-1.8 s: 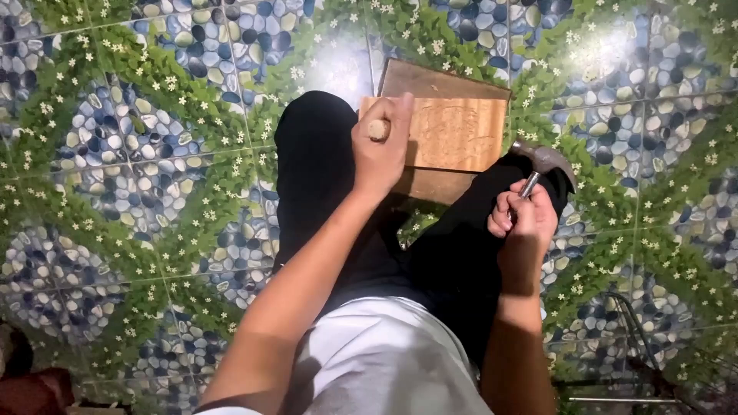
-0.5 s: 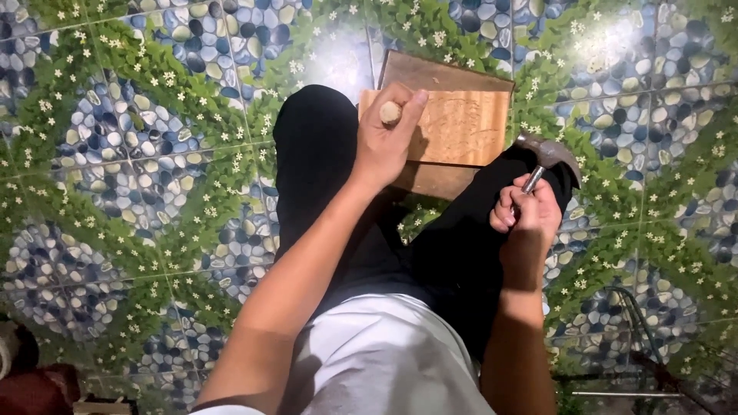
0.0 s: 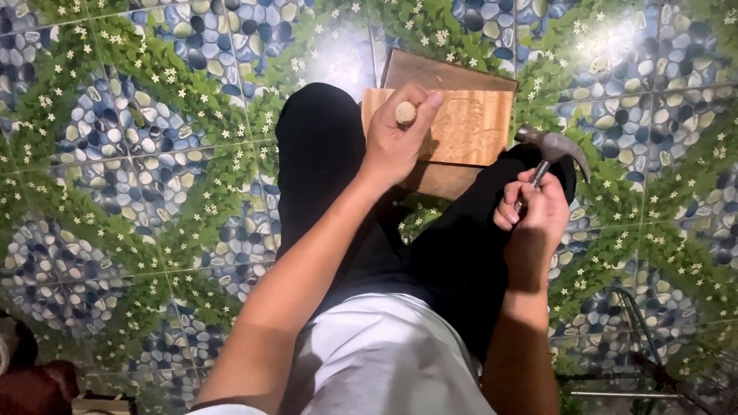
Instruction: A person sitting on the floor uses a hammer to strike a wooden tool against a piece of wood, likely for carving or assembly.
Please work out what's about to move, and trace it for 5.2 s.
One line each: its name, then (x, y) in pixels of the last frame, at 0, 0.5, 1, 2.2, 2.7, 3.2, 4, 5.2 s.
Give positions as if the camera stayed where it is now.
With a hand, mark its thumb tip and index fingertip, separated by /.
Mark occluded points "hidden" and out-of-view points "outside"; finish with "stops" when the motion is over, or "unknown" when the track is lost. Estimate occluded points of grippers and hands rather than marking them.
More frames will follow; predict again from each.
claw hammer with black grip: (540, 173) (532, 172) (475, 155) (517, 164) (478, 151) (520, 154) (521, 168) (552, 204)
wooden-handled chisel: (406, 114) (423, 109) (428, 115) (423, 112) (419, 111) (439, 105) (429, 120) (446, 165)
left hand: (441, 96)/(428, 122) (453, 101)/(438, 121) (449, 120)/(449, 124) (445, 117)/(439, 124) (450, 122)/(438, 120) (467, 101)/(449, 119) (458, 109)/(436, 132) (493, 178)/(465, 190)
right hand: (525, 185)/(522, 176) (515, 176)/(503, 158) (490, 171)/(476, 148) (470, 170)/(475, 178) (467, 155)/(464, 178) (517, 170)/(505, 159) (514, 187)/(503, 169) (544, 213)/(535, 204)

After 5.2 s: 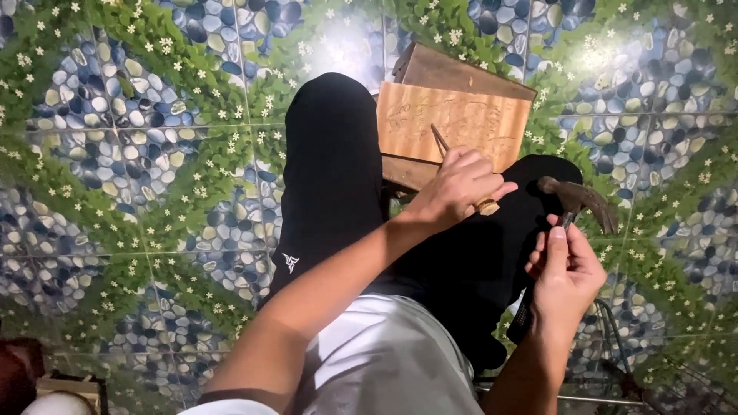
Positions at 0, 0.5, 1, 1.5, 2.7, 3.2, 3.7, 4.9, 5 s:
claw hammer with black grip: (566, 219) (562, 218) (567, 219) (578, 221) (559, 226) (551, 223) stops
wooden-handled chisel: (465, 171) (465, 166) (468, 161) (469, 157) (474, 147) (410, 74) (417, 79) (430, 90) (431, 89)
left hand: (512, 189)/(482, 198) (515, 183)/(487, 190) (516, 169)/(491, 182) (517, 165)/(492, 180) (518, 159)/(500, 164) (438, 51)/(424, 89) (448, 55)/(431, 94) (465, 71)/(451, 98) (464, 72)/(450, 100)
right hand: (558, 228)/(548, 217) (554, 229)/(543, 219) (560, 230)/(548, 219) (573, 230)/(558, 217) (554, 237)/(543, 223) (543, 236)/(534, 220) stops

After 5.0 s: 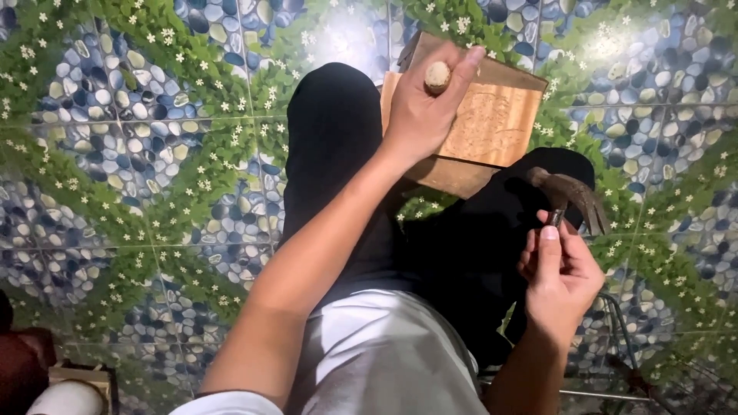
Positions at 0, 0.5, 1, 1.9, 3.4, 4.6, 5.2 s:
claw hammer with black grip: (557, 216) (560, 215) (560, 212) (559, 213) (552, 209) (551, 210) (578, 167)
wooden-handled chisel: (436, 80) (432, 89) (428, 94) (432, 105) (433, 106) (433, 103) (447, 102)
left hand: (471, 61)/(456, 91) (468, 72)/(449, 99) (465, 79)/(442, 108) (466, 89)/(447, 116) (469, 93)/(451, 117) (469, 90)/(452, 114) (486, 90)/(461, 116)
right hand: (549, 229)/(539, 213) (552, 227)/(542, 213) (552, 225)/(541, 212) (553, 226)/(542, 212) (546, 223)/(533, 211) (545, 223)/(536, 211) (572, 192)/(540, 191)

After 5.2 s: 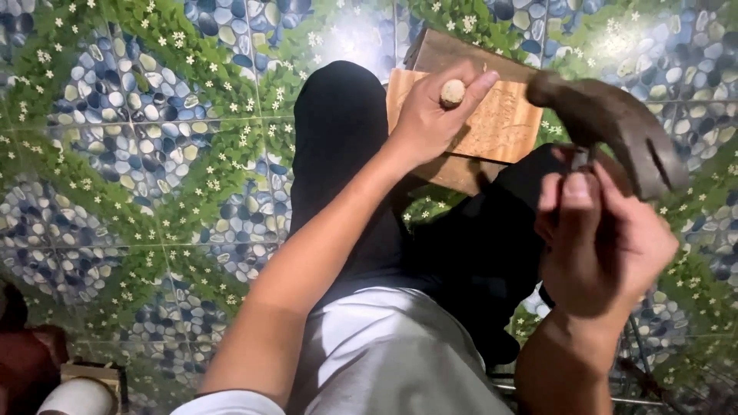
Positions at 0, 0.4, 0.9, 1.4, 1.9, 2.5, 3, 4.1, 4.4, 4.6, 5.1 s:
claw hammer with black grip: (582, 156) (562, 143) (532, 115) (501, 89) (486, 95) (488, 92) (484, 97) (607, 184) (611, 186) (607, 187) (601, 185)
wooden-handled chisel: (451, 95) (457, 92) (460, 95) (458, 96) hidden hidden hidden (440, 75) stops
left hand: (489, 82)/(465, 109) (493, 75)/(460, 102) (471, 100)/(470, 96) (496, 113)/(469, 113) (488, 101)/(466, 104) (496, 98)/(481, 105) (492, 94)/(480, 105) (482, 58)/(458, 90) (479, 57)/(453, 90) (477, 56)/(450, 89) (480, 58)/(458, 90)
right hand: (576, 181)/(544, 181) (567, 167)/(551, 229) (533, 139)/(518, 174) (478, 94)/(493, 77) (482, 94)/(467, 70) (481, 91)/(465, 66) (482, 99)/(462, 79) (591, 187)/(591, 171) (594, 191)/(593, 177) (591, 191)/(591, 179) (587, 190)/(584, 175)

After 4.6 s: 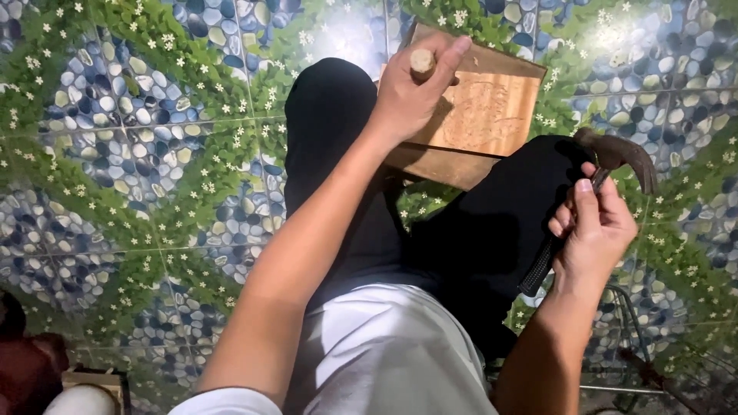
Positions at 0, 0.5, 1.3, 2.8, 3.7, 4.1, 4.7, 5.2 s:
claw hammer with black grip: (598, 176) (592, 175) (494, 100) (524, 190) (520, 202) (543, 180) (530, 155) (532, 125)
wooden-handled chisel: (422, 66) (426, 69) (439, 77) (410, 48) (439, 74) (486, 114) (466, 133) (472, 119)
left hand: (462, 47)/(437, 82) (465, 49)/(445, 83) (468, 74)/(489, 57) (444, 23)/(430, 69) (466, 85)/(439, 98) (505, 118)/(473, 124) (513, 146)/(504, 151) (517, 116)/(499, 133)
right hand: (582, 181)/(582, 169) (578, 180)/(575, 165) (505, 123)/(495, 155) (525, 196)/(510, 189) (523, 212)/(504, 204) (515, 184)/(523, 182) (491, 154)/(510, 146) (499, 119)/(505, 125)

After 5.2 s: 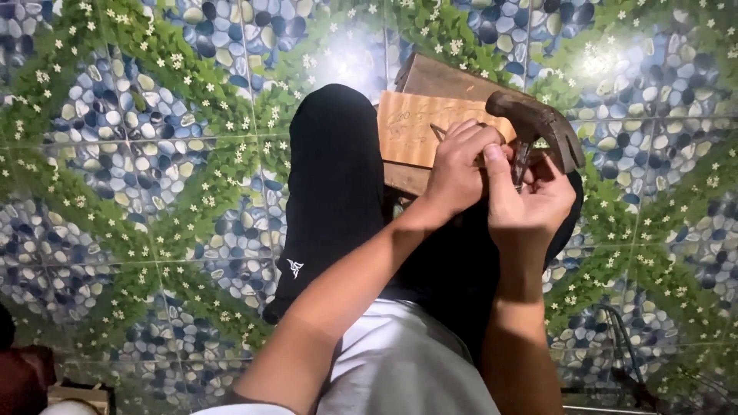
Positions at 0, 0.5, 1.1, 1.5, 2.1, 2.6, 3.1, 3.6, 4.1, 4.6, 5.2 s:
claw hammer with black grip: (522, 153) (533, 149) (547, 147) (549, 144) (548, 142) (548, 135) (555, 178) (562, 170) (543, 152) (550, 138) (536, 117)
wooden-handled chisel: (467, 145) (465, 142) (471, 139) (473, 138) (472, 137) (477, 139) (477, 123) (474, 117) (474, 119) (479, 130) (477, 125)
left hand: (509, 144)/(492, 159) (510, 140)/(498, 154) (520, 139)/(511, 155) (527, 137)/(513, 149) (531, 138)/(517, 148) (513, 137)/(515, 143) (507, 101)/(501, 126) (501, 96)/(500, 119) (505, 93)/(484, 128) (510, 139)/(506, 144) (508, 120)/(514, 122)
right hand: (492, 146)/(497, 152) (510, 144)/(511, 159) (523, 135)/(525, 147) (519, 138)/(531, 152) (518, 137)/(526, 148) (533, 137)/(520, 152) (550, 187)/(530, 180) (555, 184)/(537, 227) (534, 164)/(531, 195) (516, 137)/(526, 130) (511, 125)/(518, 117)

